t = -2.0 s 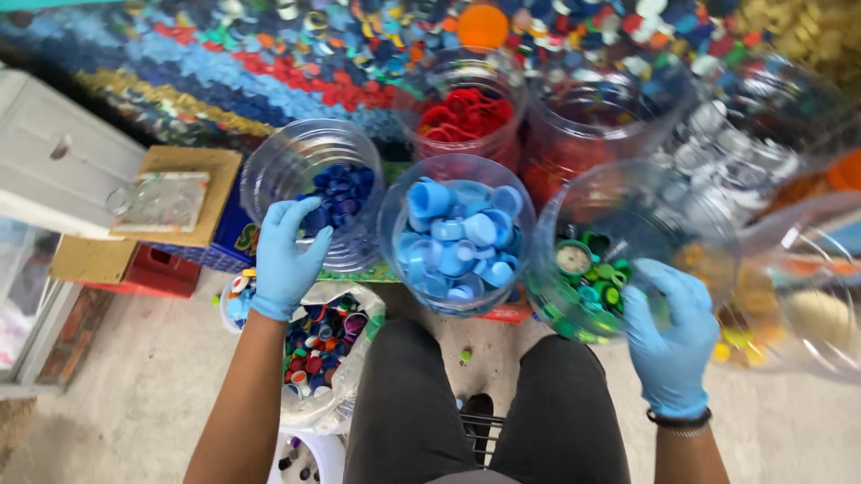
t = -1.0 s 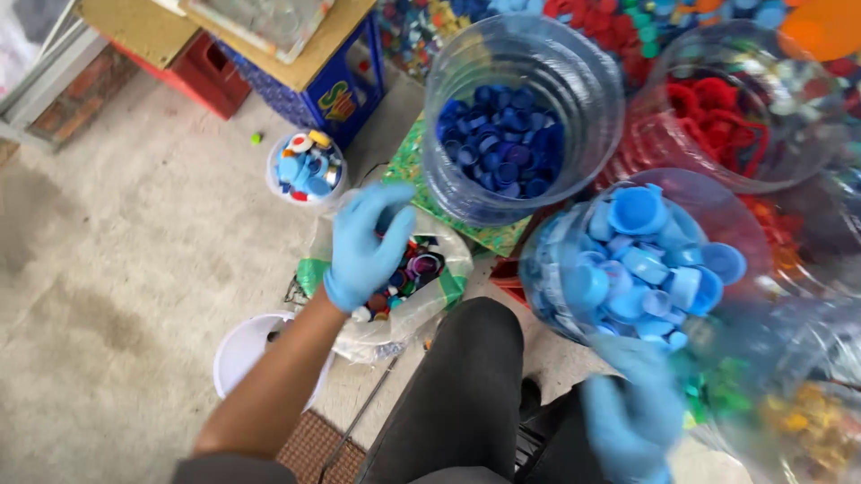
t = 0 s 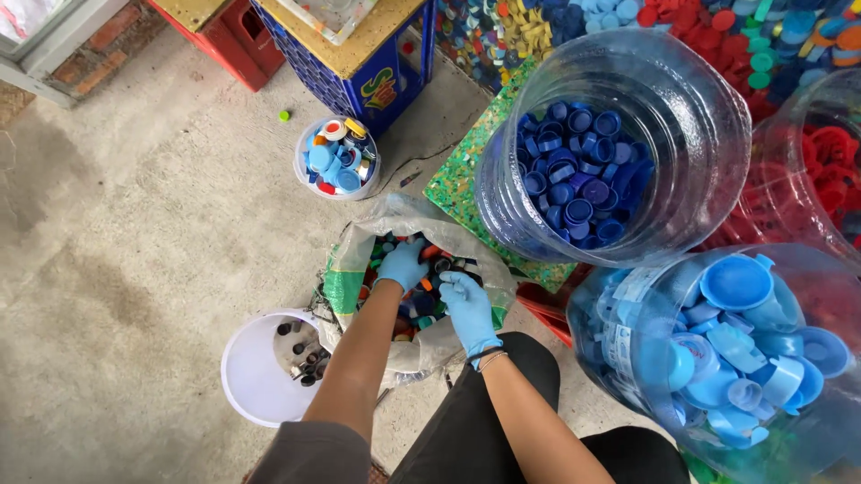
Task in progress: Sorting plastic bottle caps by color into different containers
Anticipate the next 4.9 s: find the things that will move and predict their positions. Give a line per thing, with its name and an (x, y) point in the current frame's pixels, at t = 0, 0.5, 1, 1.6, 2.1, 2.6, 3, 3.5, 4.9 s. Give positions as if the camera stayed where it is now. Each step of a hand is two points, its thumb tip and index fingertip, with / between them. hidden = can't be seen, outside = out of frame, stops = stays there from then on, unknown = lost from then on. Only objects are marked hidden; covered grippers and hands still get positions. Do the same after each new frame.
yellow bottle cap: hidden hidden (412, 292) (408, 281) (406, 271) (406, 276) hidden hidden hidden
left hand: (427, 262)/(424, 250) (407, 293)/(412, 281) (411, 285)/(417, 266) (415, 274)/(415, 264) (417, 270)/(419, 258) (421, 272)/(411, 257) (413, 287)/(410, 267) (393, 272)/(396, 267) (409, 290)/(412, 285)
right hand: (444, 288)/(443, 278) (443, 282)/(443, 276) (433, 288)/(428, 281) (436, 277)/(431, 288) (434, 275)/(433, 284) (431, 274)/(430, 278) (434, 279)/(425, 276) (437, 286)/(424, 281) (443, 301)/(434, 279)

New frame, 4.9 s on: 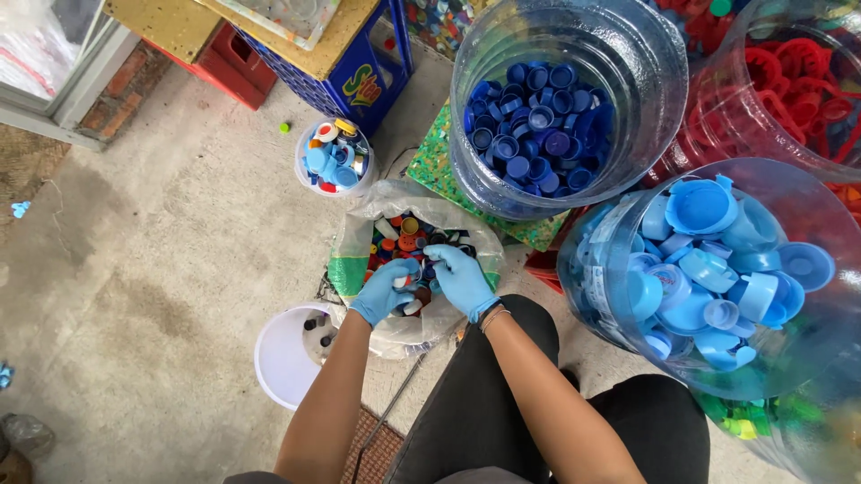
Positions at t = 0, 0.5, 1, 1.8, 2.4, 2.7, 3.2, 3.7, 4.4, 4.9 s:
white bottle cap: (401, 281) (406, 277) (440, 297) (541, 307) (579, 296) (610, 282) (674, 269) (749, 326) (718, 320) (760, 326)
red-orange bottle cap: hidden (417, 277) (459, 295) (537, 318) (573, 307) (605, 294) (665, 283) (735, 370) outside outside
small light blue cap: hidden hidden (471, 288) (533, 333) (606, 367) (676, 376) hidden hidden hidden hidden
left hand: (408, 265)/(411, 260) (409, 257)/(422, 259) (429, 277)/(459, 272) (530, 281)/(558, 295) (564, 276)/(612, 273) (591, 262)/(633, 263) (659, 248)/(690, 246) (788, 318)/(796, 295) (701, 282)/(760, 305) (779, 340)/(771, 292)
right hand: (435, 265)/(423, 247) (427, 278)/(424, 253) (599, 391)/(632, 362) (583, 368)/(595, 361) (623, 376)/(620, 365) (676, 376)/(688, 372) (771, 367)/(764, 344) (825, 345)/(760, 324) outside outside

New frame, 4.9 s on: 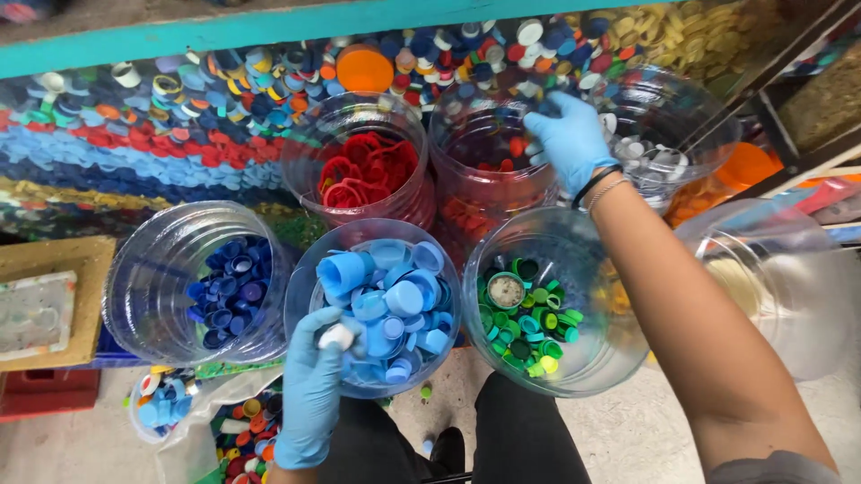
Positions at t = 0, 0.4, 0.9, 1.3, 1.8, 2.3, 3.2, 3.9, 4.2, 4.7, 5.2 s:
white bottle cap: (336, 337) (415, 325) (515, 265) (674, 126) hidden hidden hidden hidden hidden hidden hidden
orange bottle cap: hidden hidden hidden hidden hidden (273, 448) (261, 454) (441, 466) (521, 242) (512, 151) hidden
left hand: (338, 341)/(341, 311) (441, 342)/(418, 290) (471, 367)/(443, 293) (270, 433)/(269, 406) (268, 483)/(263, 470) (276, 466)/(267, 450) (259, 456)/(257, 463) (397, 470)/(410, 454) (309, 443)/(317, 430) (305, 456)/(293, 434) (306, 456)/(289, 444)
right hand: (531, 120)/(548, 95) (477, 264)/(465, 246) (514, 287)/(510, 252) (670, 138)/(683, 109) (641, 203)/(635, 161) (504, 440)/(481, 384) outside/(464, 445) outside/(427, 439) (510, 261)/(515, 224) (530, 120)/(541, 82) (561, 359)/(536, 308)

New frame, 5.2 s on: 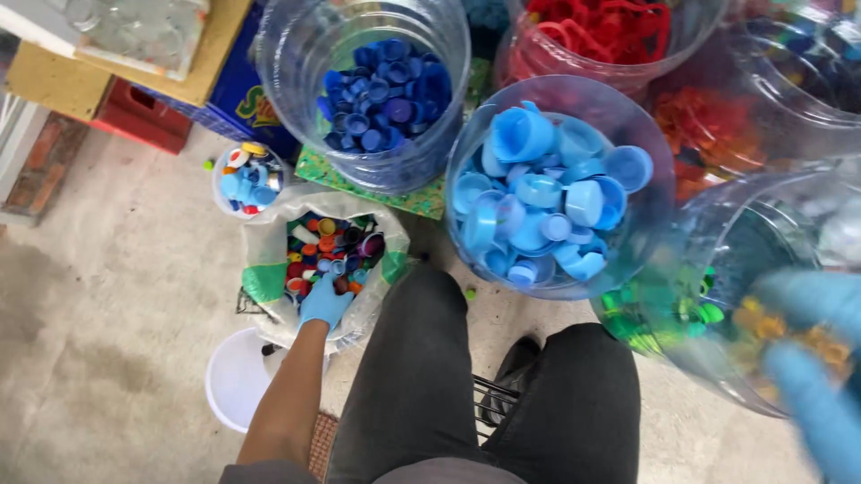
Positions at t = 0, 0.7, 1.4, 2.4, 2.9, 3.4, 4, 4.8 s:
large pale blue cap: hidden hidden hidden (448, 325) (552, 235) (516, 270) stops
left hand: (350, 296)/(336, 279) (348, 285)/(334, 259) (344, 286)/(334, 272) (428, 354)/(408, 340) (336, 298)/(328, 280) (365, 293)/(354, 265) (332, 279)/(332, 264) (327, 280)/(321, 268)
right hand: (783, 365)/(775, 293) (440, 390)/(430, 349) (426, 374)/(418, 338) (435, 363)/(443, 308) (546, 263)/(577, 219) (514, 324)/(529, 294) (446, 352)/(448, 317) (364, 310)/(361, 292)

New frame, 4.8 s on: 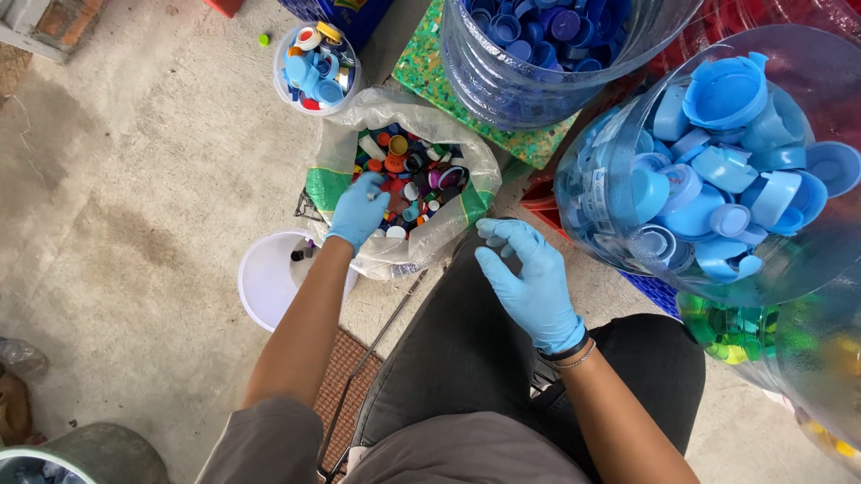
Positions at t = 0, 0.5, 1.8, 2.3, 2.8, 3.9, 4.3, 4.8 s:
handful of mixed caps, mostly red: hidden hidden (375, 202) (383, 195) (392, 194) (391, 208) (422, 200) (452, 194)
dark blue bottle cap: hidden hidden (390, 196) (402, 187) (528, 24) hidden hidden hidden
green bottle cap: hidden hidden hidden hidden hidden hidden (430, 236) (474, 222)
small black cap: hidden hidden hidden hidden (396, 188) (397, 205) (429, 195) (459, 182)
left hand: (389, 196)/(384, 181) (400, 195)/(398, 169) (371, 157)/(385, 169) (365, 169)/(385, 165) (369, 167)/(387, 166) (366, 177)/(392, 171) (393, 172)/(424, 165) (424, 167)/(458, 159)
right hand: (479, 249)/(481, 228) (485, 254)/(488, 229) (399, 222)/(403, 189) (391, 202)/(403, 174) (509, 55)/outside (412, 186)/(409, 161) (715, 212)/(735, 186) (558, 246)/(581, 223)

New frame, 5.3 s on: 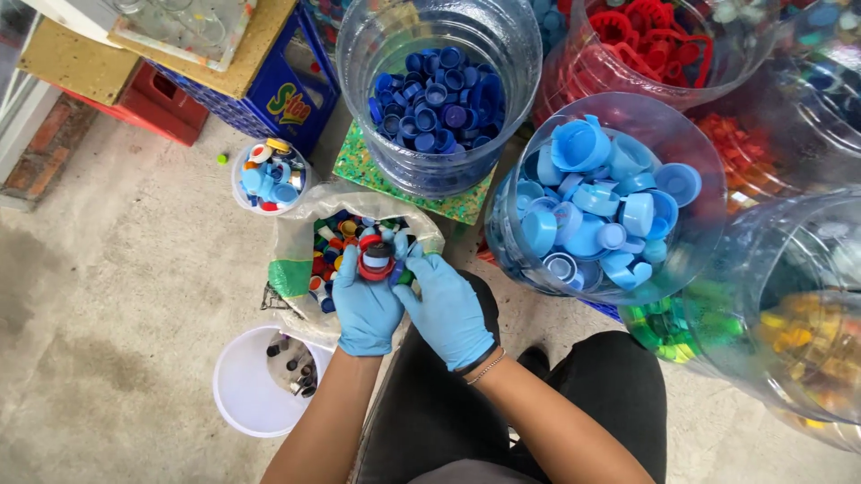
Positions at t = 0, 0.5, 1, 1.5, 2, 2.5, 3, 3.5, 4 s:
handful of mixed caps, mostly red: (375, 259) (417, 273) (519, 295) (545, 314) (422, 298) (366, 276) (381, 271) (415, 284) (343, 280)
green bottle cap: (405, 278) (580, 313) outside hidden hidden hidden hidden hidden hidden
dark blue bottle cap: (396, 273) (434, 290) (528, 320) (555, 341) (457, 336) hidden hidden hidden hidden
small black cap: (379, 250) (422, 265) (524, 286) (553, 307) (431, 291) (372, 269) (387, 265) (444, 281) (406, 271)
left hand: (345, 244)/(368, 232) (394, 256)/(422, 239) (501, 266)/(534, 255) (517, 284)/(559, 275) (397, 283)/(422, 261) (333, 263)/(358, 245) (348, 256)/(373, 240) (400, 264)/(425, 251) (307, 265)/(329, 242)
right hand: (393, 288)/(403, 265) (568, 325)/(591, 297) outside (678, 373)/(713, 341) (444, 354)/(448, 314) (415, 92)/(431, 62) (388, 267)/(391, 246) (435, 290)/(443, 272) (389, 282)/(392, 254)

